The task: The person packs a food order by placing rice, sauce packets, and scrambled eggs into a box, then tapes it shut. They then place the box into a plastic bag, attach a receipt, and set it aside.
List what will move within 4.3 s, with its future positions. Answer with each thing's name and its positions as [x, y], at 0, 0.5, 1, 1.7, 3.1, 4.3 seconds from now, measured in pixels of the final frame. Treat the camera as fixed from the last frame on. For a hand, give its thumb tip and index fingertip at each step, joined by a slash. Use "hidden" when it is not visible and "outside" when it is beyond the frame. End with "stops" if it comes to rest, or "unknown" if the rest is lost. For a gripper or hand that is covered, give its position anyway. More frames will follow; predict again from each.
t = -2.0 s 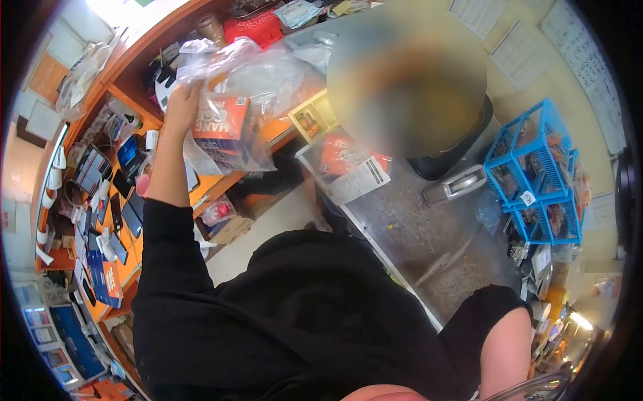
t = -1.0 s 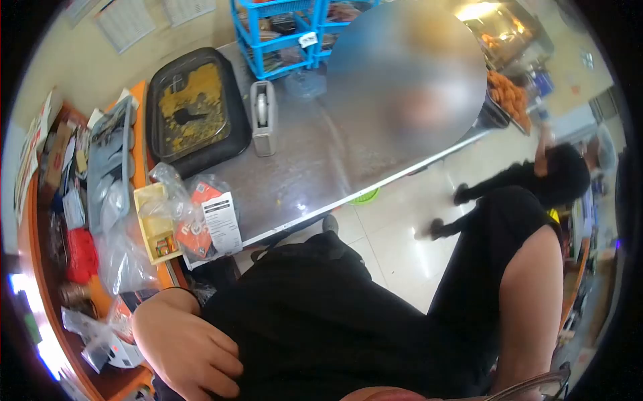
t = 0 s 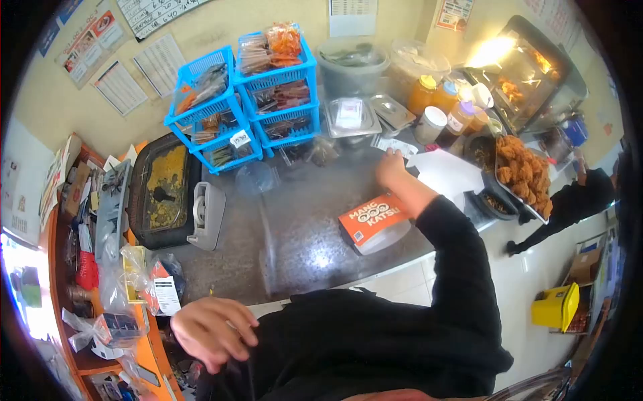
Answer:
white printed receipt: [396, 147] [392, 145] [250, 202] [187, 232] [203, 245] [189, 294]
orange Mang Katsu takeout box: [374, 224] [374, 224] [374, 224] [376, 216] [343, 215] [343, 215]
left hand: [204, 371]/[217, 361] [238, 316]/[248, 293] [252, 239]/[257, 218] [157, 222]/[186, 193] [182, 247]/[198, 221] [175, 298]/[178, 281]
right hand: [383, 174]/[382, 164] [391, 168]/[395, 159] [294, 220]/[284, 216] [349, 245]/[359, 242] [293, 73]/[289, 69] [260, 79]/[262, 72]

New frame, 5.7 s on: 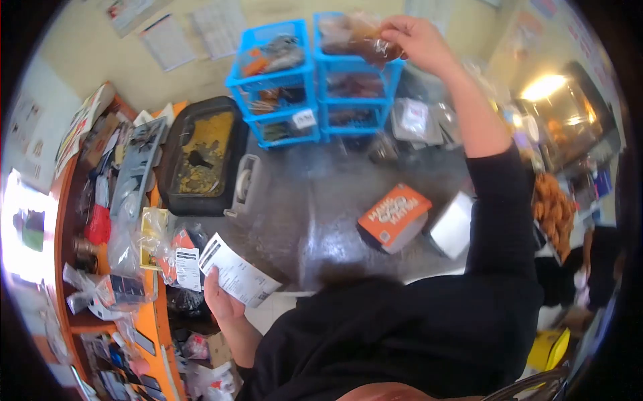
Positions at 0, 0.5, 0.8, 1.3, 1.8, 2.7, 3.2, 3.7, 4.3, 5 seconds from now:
white printed receipt: [237, 273] [268, 254] [274, 257] [253, 255] [265, 250] [371, 246] [355, 219] [355, 221] [355, 217] [349, 225]
orange Mang Katsu takeout box: [394, 218] [394, 218] [394, 218] [394, 218] [396, 226] [393, 226] [396, 213] [395, 231] stops
dark red sauce packet: [378, 50] [471, 241] [454, 244] [448, 240] stops
orange-brown sauce packet: [367, 43] [477, 243] [460, 246] [408, 241] hidden hidden [378, 231] [380, 230] [381, 229] [384, 255]
paper-wrapped rice portion: hidden hidden hidden hidden hidden [387, 226] [402, 217] [412, 217] [427, 243] [427, 243]
left hand: [212, 269]/[220, 251] [243, 239]/[262, 225] [251, 238]/[273, 225] [232, 237]/[252, 223] [246, 237]/[268, 225] [359, 248]/[364, 233] [347, 218]/[350, 221] [347, 219]/[349, 222] [347, 215]/[349, 218] [339, 224]/[343, 222]
right hand: [386, 36]/[380, 35] [485, 239]/[485, 237] [467, 246]/[463, 248] [418, 242]/[419, 236] [388, 247]/[398, 250] [380, 243]/[371, 228] [386, 223]/[393, 211] [378, 235]/[378, 227] [383, 223]/[381, 217] [464, 250]/[460, 245]

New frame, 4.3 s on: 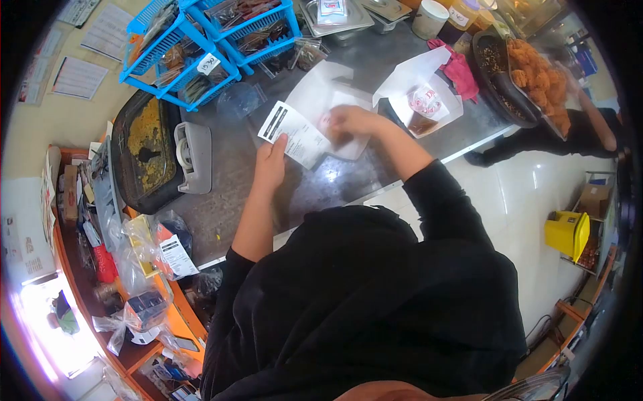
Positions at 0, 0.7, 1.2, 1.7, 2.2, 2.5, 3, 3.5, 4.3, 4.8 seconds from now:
white printed receipt: [294, 134] [285, 146] [282, 136] [284, 116] [270, 112] [229, 137] [211, 189] [213, 187] [223, 196] [219, 213]
open takeout box with white interior: [420, 98] [422, 100] [420, 102] [416, 108] [400, 112] [398, 102] stops
orange-brown sauce packet: [340, 136] [351, 163] [351, 163] [351, 163] [351, 163] [351, 163] [351, 163] [351, 163] [351, 163] hidden
small green packets: hidden hidden hidden hidden hidden hidden outside outside [370, 107] hidden
left hand: [282, 136]/[290, 138] [272, 149]/[280, 145] [255, 143]/[273, 138] [233, 124]/[259, 119] [229, 109]/[252, 104] [196, 139]/[207, 127] [188, 195]/[197, 188] [189, 193]/[198, 186] [198, 199]/[208, 191] [202, 218]/[207, 221]
right hand: [335, 129]/[332, 124] [441, 133]/[434, 129] [425, 110]/[428, 100] [402, 121]/[409, 99] [413, 86]/[413, 82] outside outside outside [369, 113]/[363, 99] [264, 201]/[266, 196]

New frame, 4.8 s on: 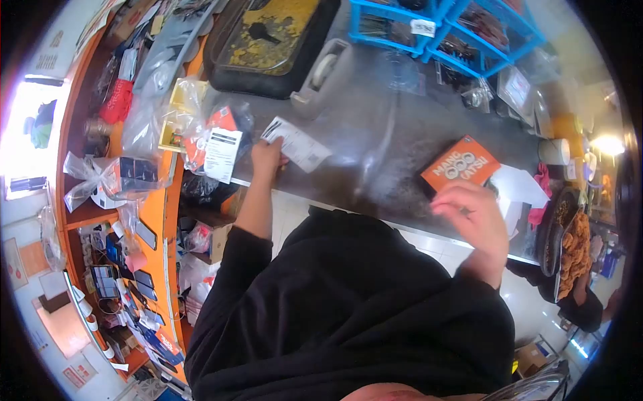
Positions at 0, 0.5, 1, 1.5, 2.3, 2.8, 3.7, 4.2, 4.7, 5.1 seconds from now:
white printed receipt: [296, 144] [313, 133] stops
smoky transparent food cover lid: [269, 38] [269, 38] [264, 24] outside outside stops
black serving scoop: [259, 31] [259, 31] [259, 31] [259, 31] [261, 33] [254, 4] [262, 58] [263, 30] [446, 122] [509, 218]
scoopful of scrambled egg: hidden hidden hidden hidden hidden hidden hidden [262, 30] [447, 124] [509, 218]
left hand: [282, 138]/[282, 143] [216, 81]/[230, 80] [214, 68]/[223, 70] [190, 89]/[234, 122] [232, 68]/[225, 61] [233, 68]/[226, 60] [235, 68]/[224, 59] [228, 62]/[215, 53] [266, 85]/[263, 58] [296, 90]/[294, 61]
right hand: [438, 210]/[438, 205] [260, 98]/[255, 98] [272, 77]/[271, 78] outside [268, 39]/[272, 36] [258, 11]/[260, 12] [272, 54]/[271, 54] [253, 30]/[280, 36] [453, 122]/[460, 155] [514, 218]/[502, 232]

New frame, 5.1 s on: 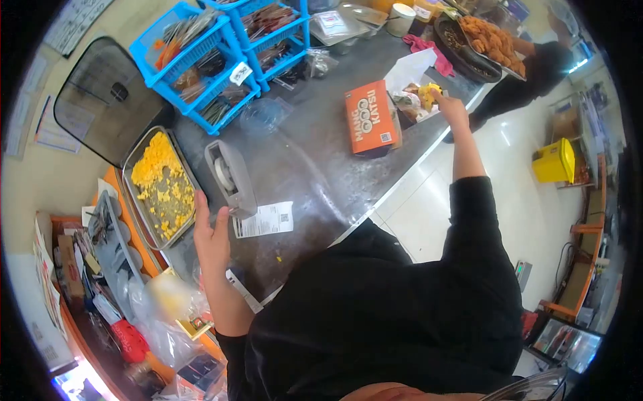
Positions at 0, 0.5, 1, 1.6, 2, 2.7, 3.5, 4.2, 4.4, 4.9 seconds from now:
black serving scoop: [430, 95] [444, 104] [237, 79] [182, 161] [202, 193] [176, 170] [400, 103] [300, 84] [199, 163] [150, 198]
scoopful of scrambled egg: [429, 95] [426, 110] stops
scoopful of scrambled egg: hidden hidden hidden hidden hidden [150, 193] [401, 103] hidden hidden hidden
left hand: [223, 209]/[201, 193] [182, 222]/[164, 212] [177, 245]/[170, 238] [171, 242]/[170, 241] [172, 245]/[174, 239] [162, 253]/[154, 246] [305, 194]/[299, 178] [231, 213]/[215, 201] [198, 238]/[177, 228] [202, 244]/[184, 239]
right hand: [431, 91]/[439, 107] [445, 113]/[444, 114] [242, 92]/[240, 90] [177, 175]/[179, 173] [187, 197]/[188, 196] [153, 193]/[177, 174] [406, 106]/[411, 107] [328, 98]/[318, 93] [199, 171]/[195, 167] [87, 90]/[77, 87]

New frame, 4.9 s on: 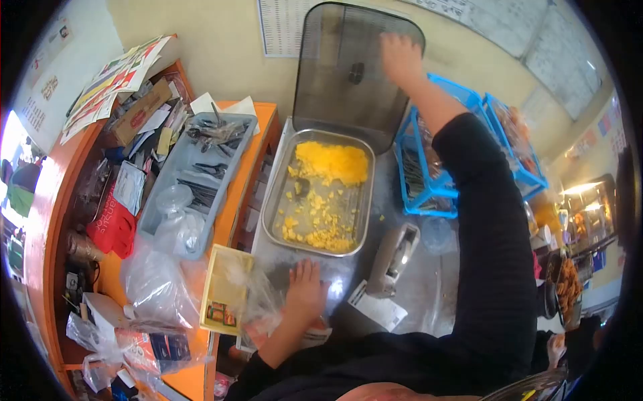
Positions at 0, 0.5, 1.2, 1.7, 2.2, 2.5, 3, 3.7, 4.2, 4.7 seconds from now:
orange Mang Katsu takeout box: [495, 303] [495, 303] [495, 303] [498, 304] [487, 316] [476, 318] [468, 318] [465, 329] stops
smoky transparent food cover lid: [357, 74] [359, 73] [323, 204] [350, 209] stops
left hand: [328, 284]/[314, 262] [319, 273]/[315, 256] [294, 255]/[315, 243] [364, 280]/[340, 263] [468, 327]/[488, 307] [450, 351]/[455, 344] [459, 321]/[451, 320] [455, 333]/[458, 313] [447, 334]/[442, 324] [453, 331]/[445, 321]
right hand: [390, 53]/[385, 37] [407, 27]/[402, 14] [437, 314]/[441, 309] [493, 290]/[519, 298] [483, 338]/[480, 331] [491, 344]/[491, 339] [488, 327]/[486, 327] [486, 334]/[483, 327] [482, 330]/[483, 318] [483, 325]/[487, 313]

